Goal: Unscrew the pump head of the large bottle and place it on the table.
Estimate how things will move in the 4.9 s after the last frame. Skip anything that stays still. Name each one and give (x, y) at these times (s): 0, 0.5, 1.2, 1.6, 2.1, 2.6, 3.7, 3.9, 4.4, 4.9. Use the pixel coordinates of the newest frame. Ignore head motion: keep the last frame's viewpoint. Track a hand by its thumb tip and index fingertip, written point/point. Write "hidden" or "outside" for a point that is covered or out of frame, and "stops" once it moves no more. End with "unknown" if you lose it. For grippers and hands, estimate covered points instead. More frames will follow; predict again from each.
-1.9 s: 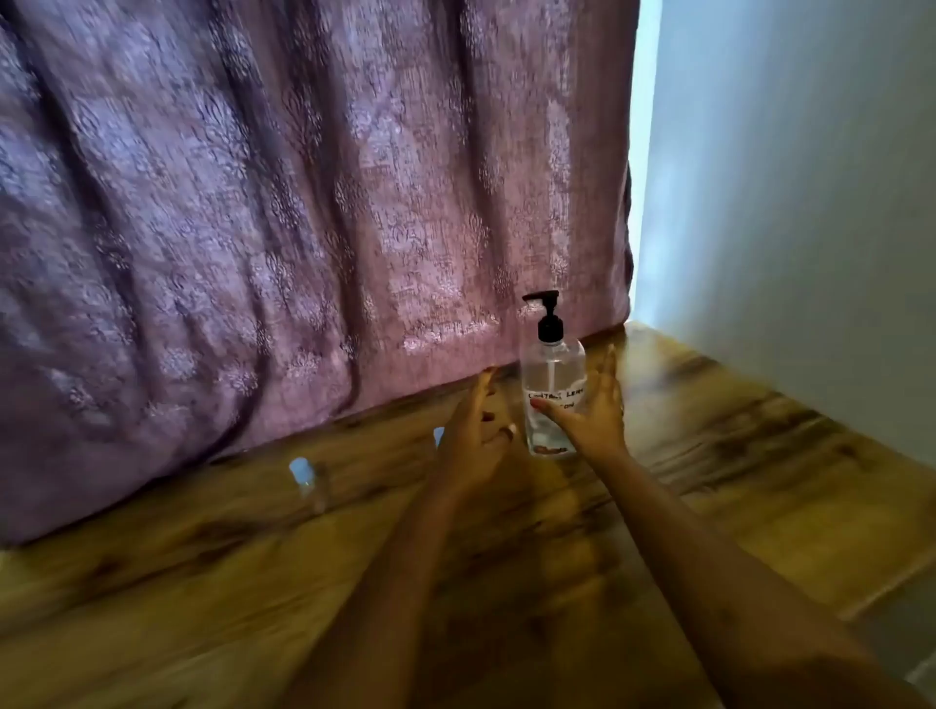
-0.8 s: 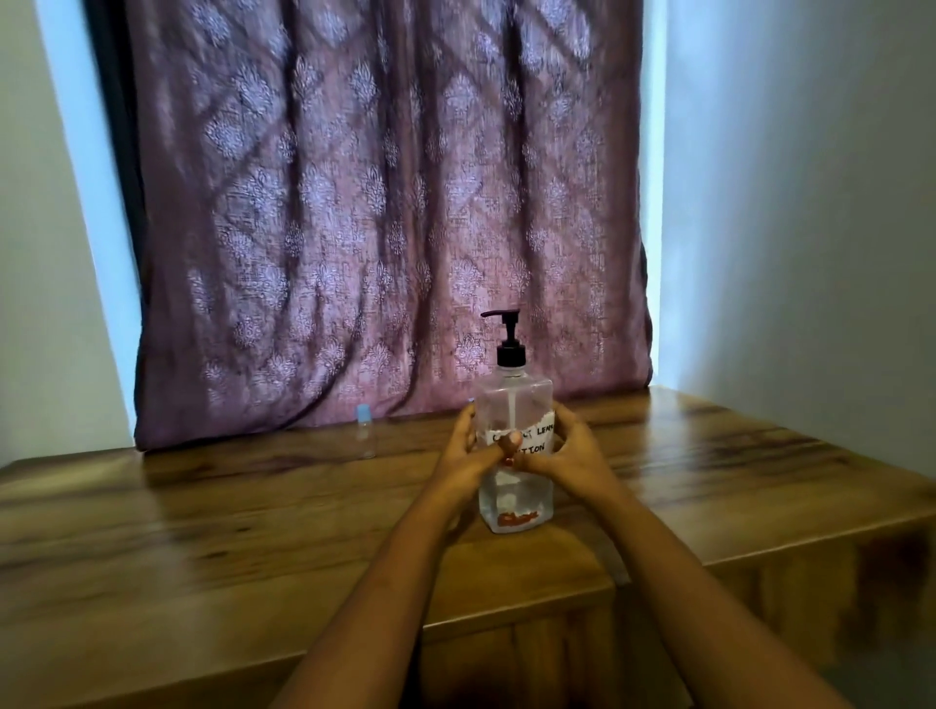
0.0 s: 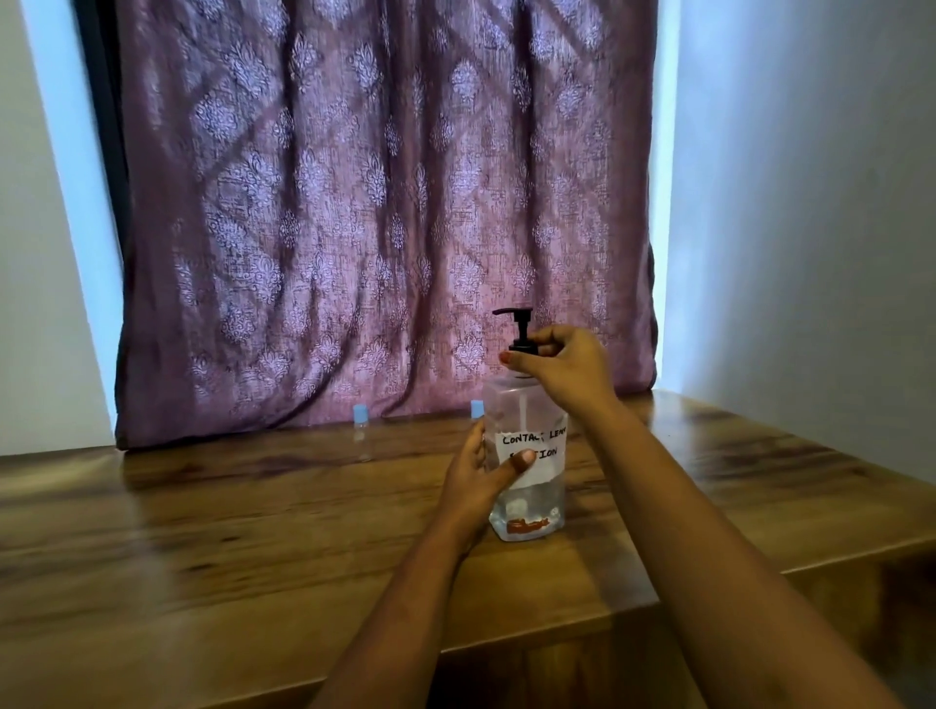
large clear labelled bottle: (525, 456) (525, 456) (525, 455) (523, 453) (524, 455) (523, 454) (533, 437) (540, 433) (545, 421) (545, 421)
black pump head with tube: (522, 338) (521, 339) (521, 337) (516, 338) (519, 338) (519, 336) (582, 173) (636, 126) (681, 393) (642, 473)
left hand: (539, 458)/(518, 414) (537, 457)/(515, 414) (534, 456)/(512, 414) (534, 456)/(514, 416) (539, 455)/(512, 412) (534, 457)/(511, 412) (550, 438)/(530, 411) (552, 435)/(535, 415) (541, 465)/(503, 412) (471, 479)/(464, 446)
right hand: (501, 355)/(521, 340) (501, 355)/(524, 341) (503, 352)/(519, 333) (512, 348)/(526, 330) (512, 341)/(530, 324) (494, 346)/(523, 322) (560, 194)/(576, 158) (603, 149)/(627, 112) (662, 393)/(687, 392) (640, 477)/(656, 470)

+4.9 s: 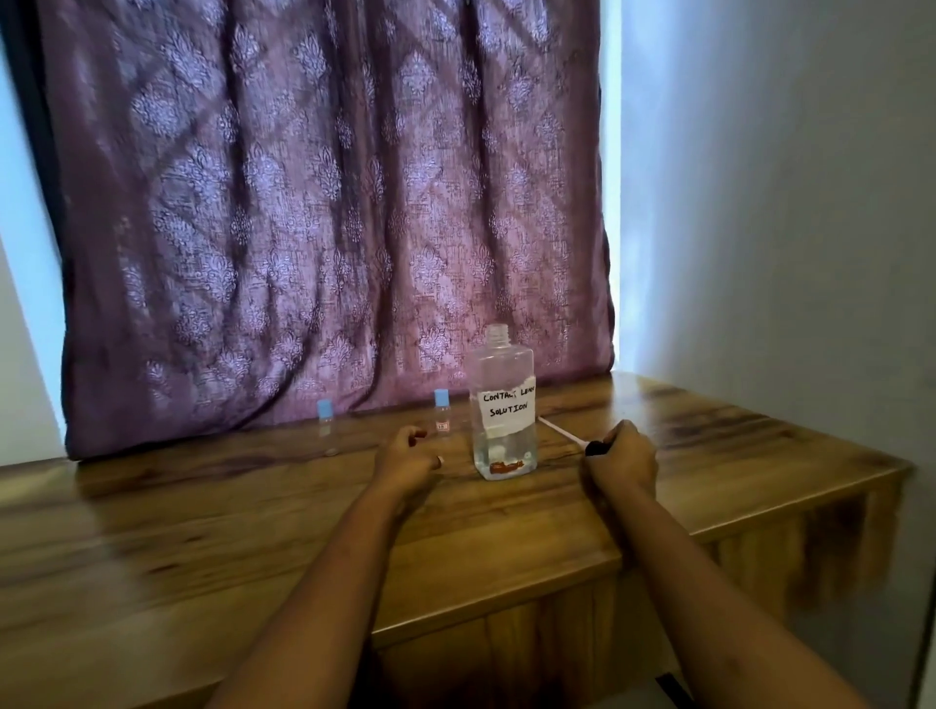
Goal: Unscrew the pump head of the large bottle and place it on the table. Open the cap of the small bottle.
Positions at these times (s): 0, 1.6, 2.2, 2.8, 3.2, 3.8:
black pump head with tube: (595, 447) (576, 464) stops
small clear bottle: (442, 420) (421, 419) (447, 467) stops
small light blue cap: (442, 398) (420, 399) (448, 444) stops
left hand: (435, 464)/(428, 432) (388, 452)/(381, 419) (441, 494)/(445, 472) (447, 480)/(449, 456) stops
right hand: (594, 451)/(608, 444) (412, 420)/(421, 418) (422, 468)/(435, 452) (435, 447)/(440, 433) (442, 445)/(439, 435) (438, 442)/(435, 426)

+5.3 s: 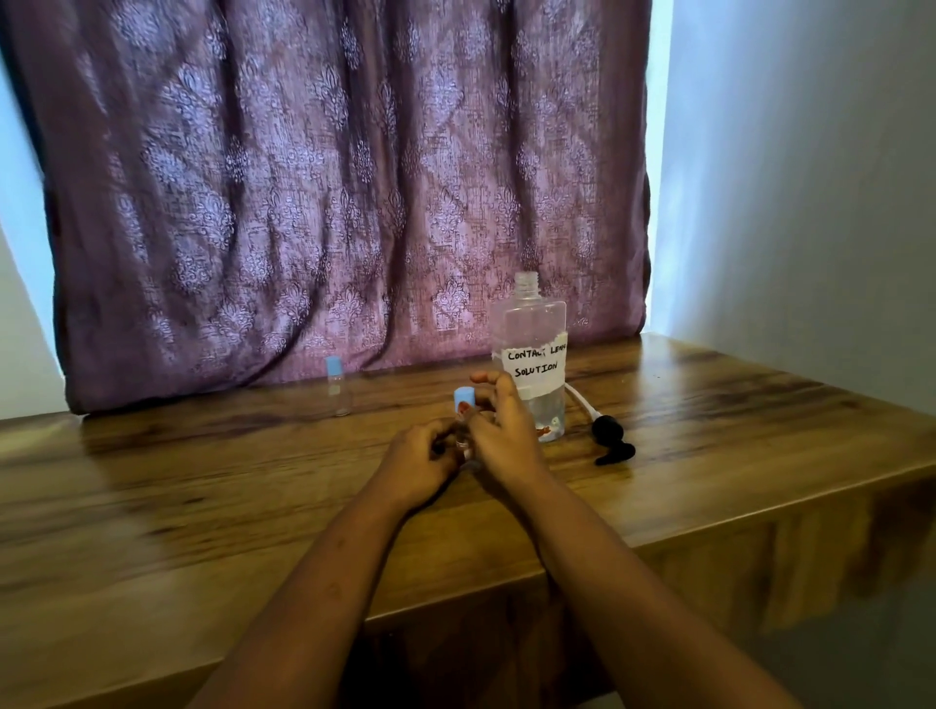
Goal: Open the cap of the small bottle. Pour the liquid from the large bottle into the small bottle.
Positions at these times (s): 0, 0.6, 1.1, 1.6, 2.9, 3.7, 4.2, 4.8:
large clear labelled bottle: (529, 361) (529, 361) (529, 361) (529, 361) (533, 380) stops
small clear bottle: (464, 434) (469, 432) (465, 430) (454, 426) (440, 424) (435, 423) stops
small light blue cap: (464, 398) (501, 380) (555, 444) (555, 454) hidden hidden hidden hidden
left hand: (465, 445)/(469, 416) (472, 446)/(469, 415) (476, 452)/(472, 429) (465, 442)/(457, 421) (445, 434)/(435, 393) (438, 434)/(426, 391) stops
right hand: (463, 402)/(468, 377) (495, 385)/(512, 364) (554, 447)/(547, 429) (509, 380)/(591, 334) (517, 426)/(535, 346) (524, 419)/(527, 345) (529, 419)/(524, 342) (530, 416)/(522, 336)

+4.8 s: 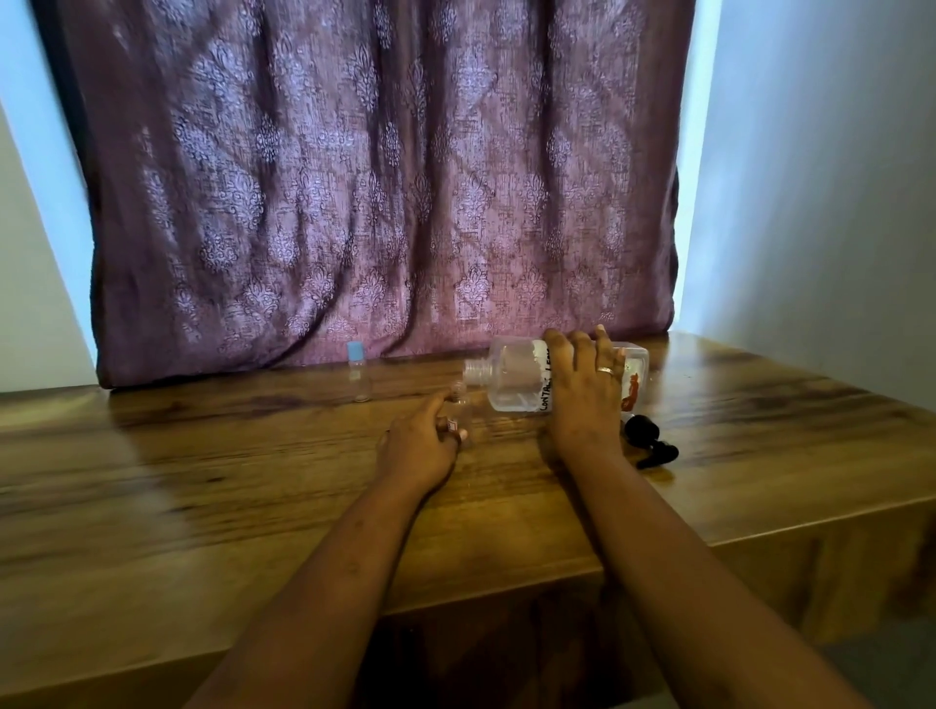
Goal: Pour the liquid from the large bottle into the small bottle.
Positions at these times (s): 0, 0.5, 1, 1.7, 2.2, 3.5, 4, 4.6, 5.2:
right hand: (556, 412)/(552, 328) (556, 399)/(551, 327) (548, 406)/(548, 329) (560, 396)/(549, 325) (558, 401)/(546, 321) (560, 390)/(544, 321) (560, 395)/(544, 319) (560, 389)/(546, 316) (565, 384)/(545, 314)

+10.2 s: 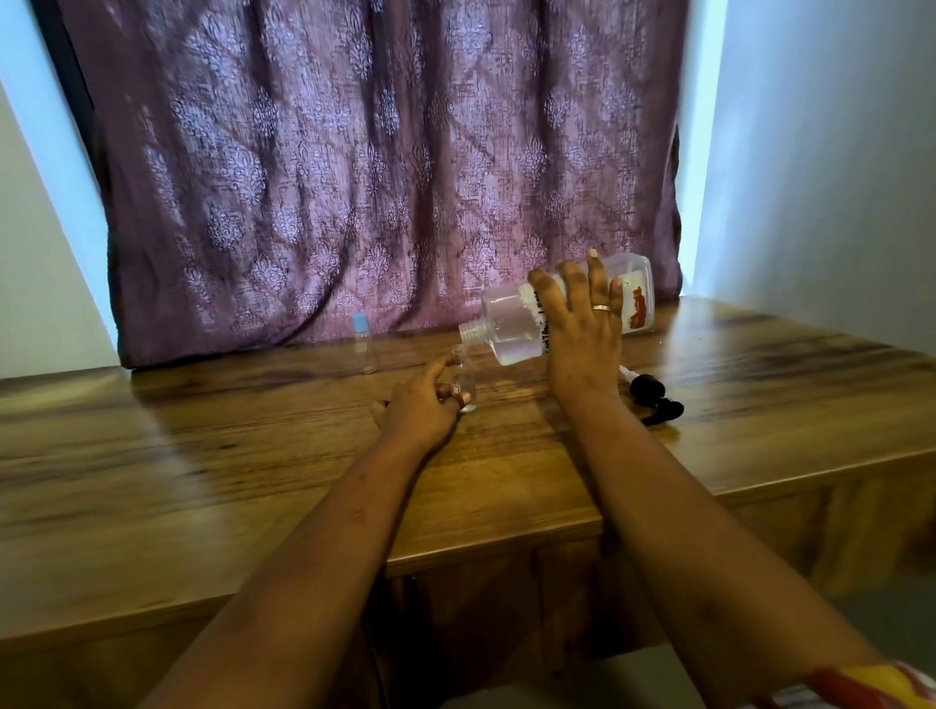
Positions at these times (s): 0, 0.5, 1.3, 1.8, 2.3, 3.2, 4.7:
large clear labelled bottle: (560, 308) (559, 310) (560, 308) (562, 308) (561, 308) (562, 309) (589, 274)
right hand: (566, 342)/(538, 269) (566, 341)/(538, 268) (567, 332)/(537, 262) (571, 336)/(539, 265) (570, 342)/(539, 268) (566, 336)/(539, 266) (546, 297)/(626, 244)

